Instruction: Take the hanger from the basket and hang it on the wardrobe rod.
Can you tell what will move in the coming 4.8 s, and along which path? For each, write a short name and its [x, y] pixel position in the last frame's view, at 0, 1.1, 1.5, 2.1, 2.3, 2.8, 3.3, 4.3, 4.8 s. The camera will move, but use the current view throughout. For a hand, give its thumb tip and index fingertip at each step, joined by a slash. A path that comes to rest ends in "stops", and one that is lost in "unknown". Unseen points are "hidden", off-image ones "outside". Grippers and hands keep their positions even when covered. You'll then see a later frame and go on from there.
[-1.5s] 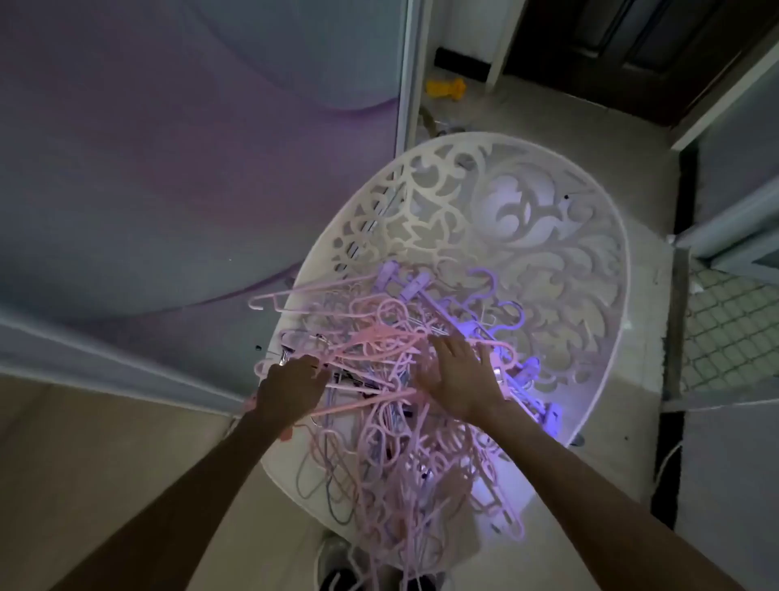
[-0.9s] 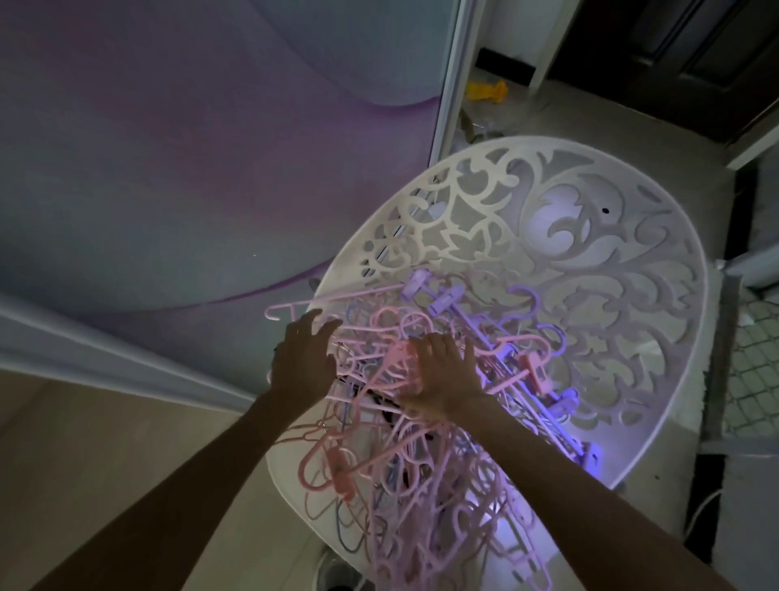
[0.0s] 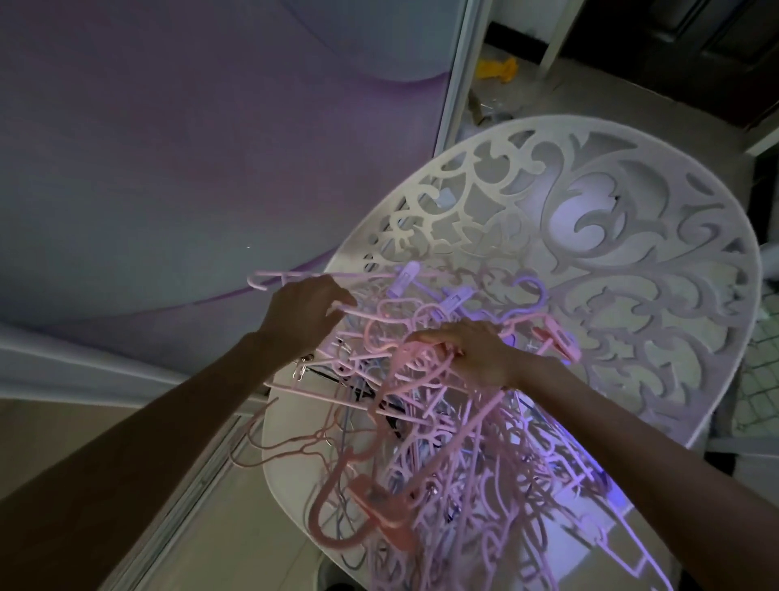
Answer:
salmon-pink hanger with clips: [441, 396] [452, 334] [370, 348] [335, 368] [321, 366] outside hidden hidden hidden
purple hanger with clips: [532, 402] [532, 402] [532, 402] [557, 373] [584, 378] [689, 422] hidden hidden hidden
left hand: [343, 305]/[350, 298] [436, 293]/[447, 328] [375, 324]/[395, 317] [319, 354]/[338, 331] [306, 353]/[325, 328] outside/[68, 484] unknown
right hand: [441, 347]/[406, 335] [502, 311]/[456, 248] [632, 338]/[631, 313] [581, 393]/[589, 392] [623, 414]/[637, 417] [747, 462]/[749, 424] unknown

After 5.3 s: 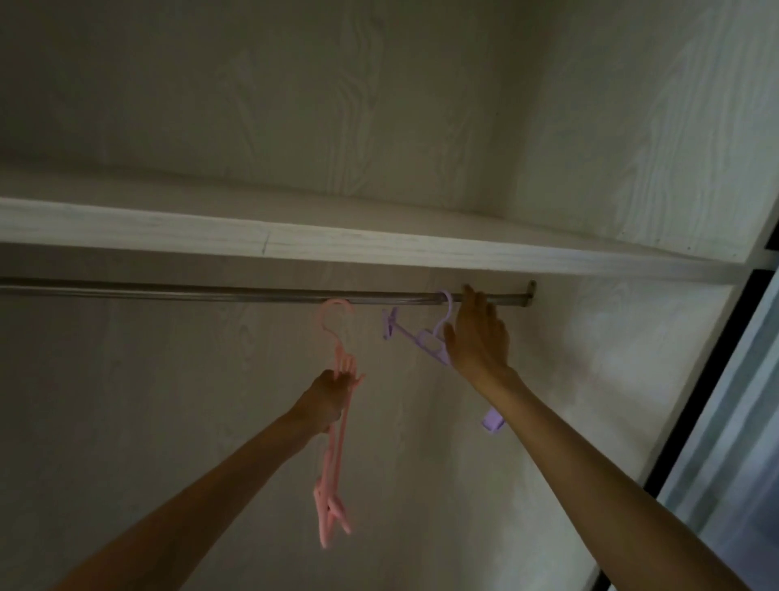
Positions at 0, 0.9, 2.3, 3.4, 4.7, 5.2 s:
salmon-pink hanger with clips: [337, 424] [350, 433] [410, 378] [443, 369] [485, 359] [485, 359]
purple hanger with clips: [436, 347] [493, 350] [506, 342] stops
left hand: [350, 369]/[351, 387] [376, 378]/[372, 395] [438, 281]/[418, 263] [408, 325]/[407, 274] [511, 572]/[516, 575] outside
right hand: [447, 321]/[467, 287] [464, 314]/[472, 290] [423, 329]/[462, 307] [443, 329]/[446, 277] outside outside

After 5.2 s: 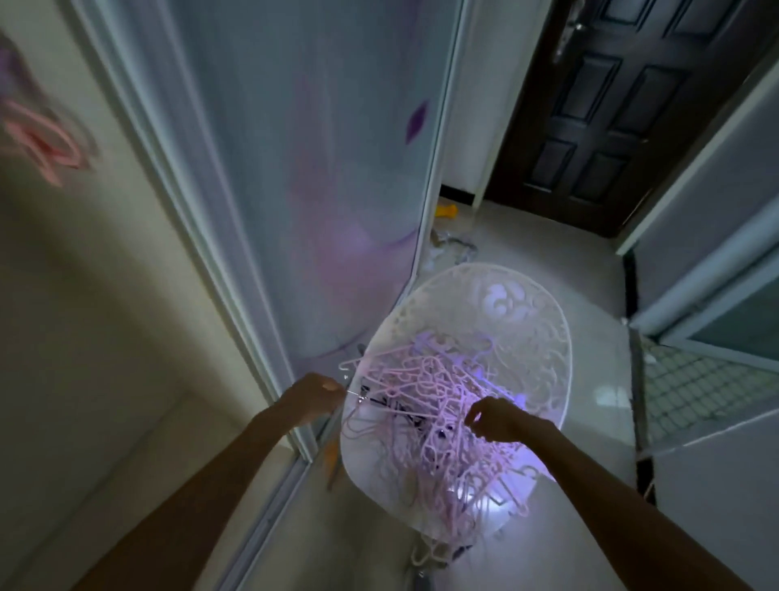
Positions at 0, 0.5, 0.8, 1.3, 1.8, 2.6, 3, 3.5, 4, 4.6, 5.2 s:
light pink plastic hanger: hidden [525, 428] [525, 428] [524, 429] [528, 421] [514, 391] [515, 396] [519, 404] [535, 408] [583, 429] [559, 469]
light pink plastic hanger: hidden hidden hidden hidden hidden hidden hidden hidden hidden [467, 503] [448, 520]
left hand: [336, 403]/[340, 407] [426, 402]/[420, 408] [484, 429]/[474, 433] [474, 428]/[455, 424] [465, 414]/[463, 409] [450, 417]/[448, 418] [443, 404]/[442, 401] [475, 409]/[467, 437] [489, 430]/[488, 451] [449, 456]/[453, 471] [440, 515]/[425, 511]
right hand: [474, 425]/[467, 427] [493, 419]/[496, 409] [500, 446]/[492, 436] [512, 454]/[523, 461] [499, 435]/[505, 432] [507, 423]/[509, 415] [504, 421]/[504, 410] [511, 436]/[511, 426] [522, 441]/[520, 426] [551, 442]/[557, 438] [542, 487]/[543, 476]

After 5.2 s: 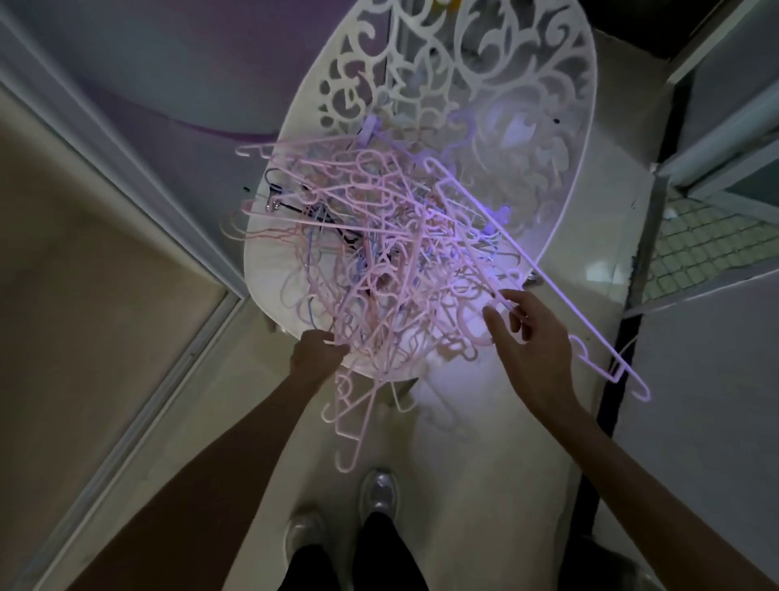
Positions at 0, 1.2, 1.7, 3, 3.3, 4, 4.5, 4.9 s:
light pink plastic hanger: [523, 283] [369, 232] [364, 205] [300, 172] [200, 88] [294, 112] [463, 141] [438, 225]
light pink plastic hanger: [362, 353] [311, 320] [328, 295] [222, 253] [134, 254] [243, 235] [280, 227] [249, 251]
left hand: [351, 346]/[336, 342] [290, 312]/[299, 295] [305, 248]/[298, 253] [175, 252]/[188, 249] [62, 258]/[92, 251] [216, 204]/[239, 207] [218, 229]/[238, 232] [205, 247]/[222, 244]
right hand: [488, 305]/[495, 295] [358, 280]/[355, 255] [363, 246]/[358, 245] [311, 194]/[312, 196] [230, 112]/[250, 120] [267, 147]/[291, 160] [413, 156]/[425, 179] [401, 236]/[444, 270]

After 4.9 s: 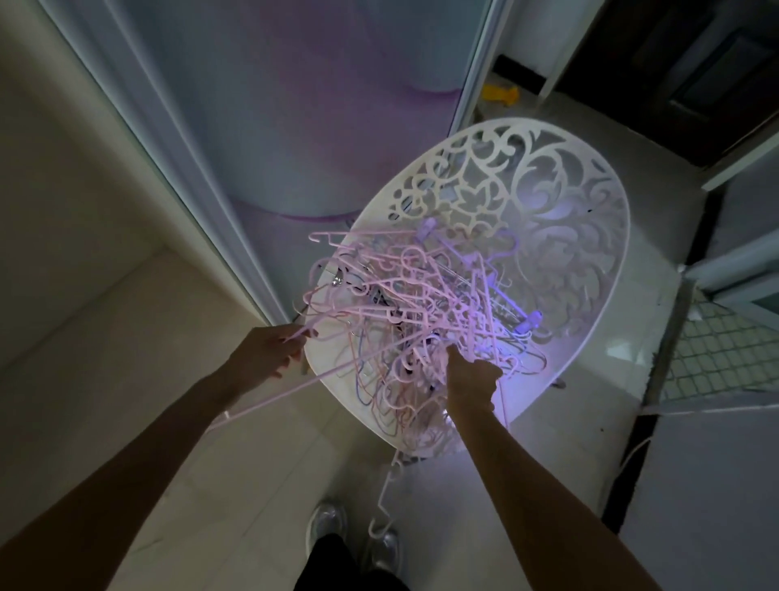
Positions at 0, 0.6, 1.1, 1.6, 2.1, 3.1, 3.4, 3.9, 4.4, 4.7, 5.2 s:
light pink plastic hanger: [483, 335] [485, 356] [477, 362] [482, 356] [506, 356] hidden hidden hidden hidden hidden hidden
light pink plastic hanger: [335, 347] [344, 337] [383, 303] [346, 319] [206, 347] hidden hidden hidden hidden hidden hidden
left hand: [301, 336]/[313, 335] [324, 312]/[335, 310] [395, 269]/[409, 269] [337, 301]/[341, 301] [188, 348]/[199, 345] unknown
right hand: [451, 341]/[482, 371] [452, 354]/[466, 366] [445, 353]/[461, 360] [461, 355]/[466, 365] [511, 327]/[489, 345] unknown

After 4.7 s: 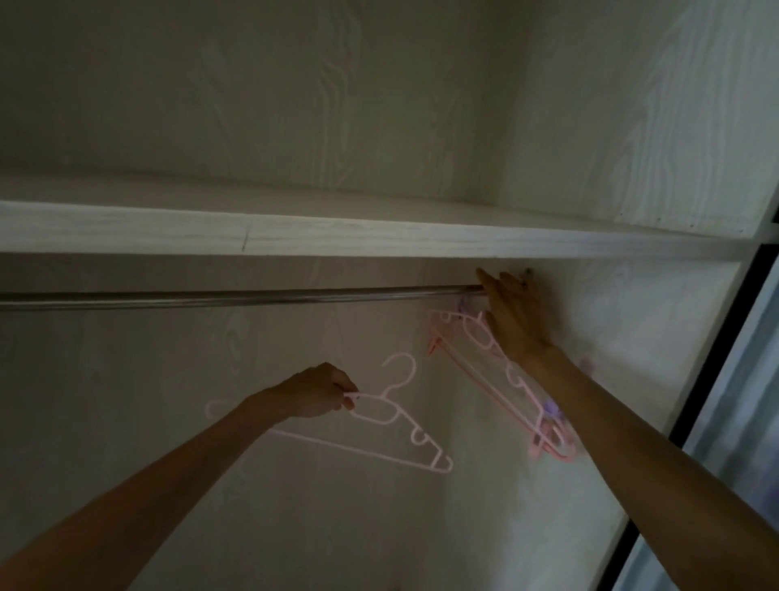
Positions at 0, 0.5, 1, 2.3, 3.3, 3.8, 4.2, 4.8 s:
light pink plastic hanger: [359, 420] [383, 395] [446, 351] [488, 359] [488, 372] hidden hidden hidden
left hand: [342, 394]/[353, 395] [352, 367]/[367, 362] [358, 297]/[369, 251] [345, 314]/[348, 280] outside outside outside outside
right hand: [485, 313]/[484, 272] [452, 421]/[442, 380] [446, 322]/[451, 329] [500, 328]/[495, 289] outside outside outside outside

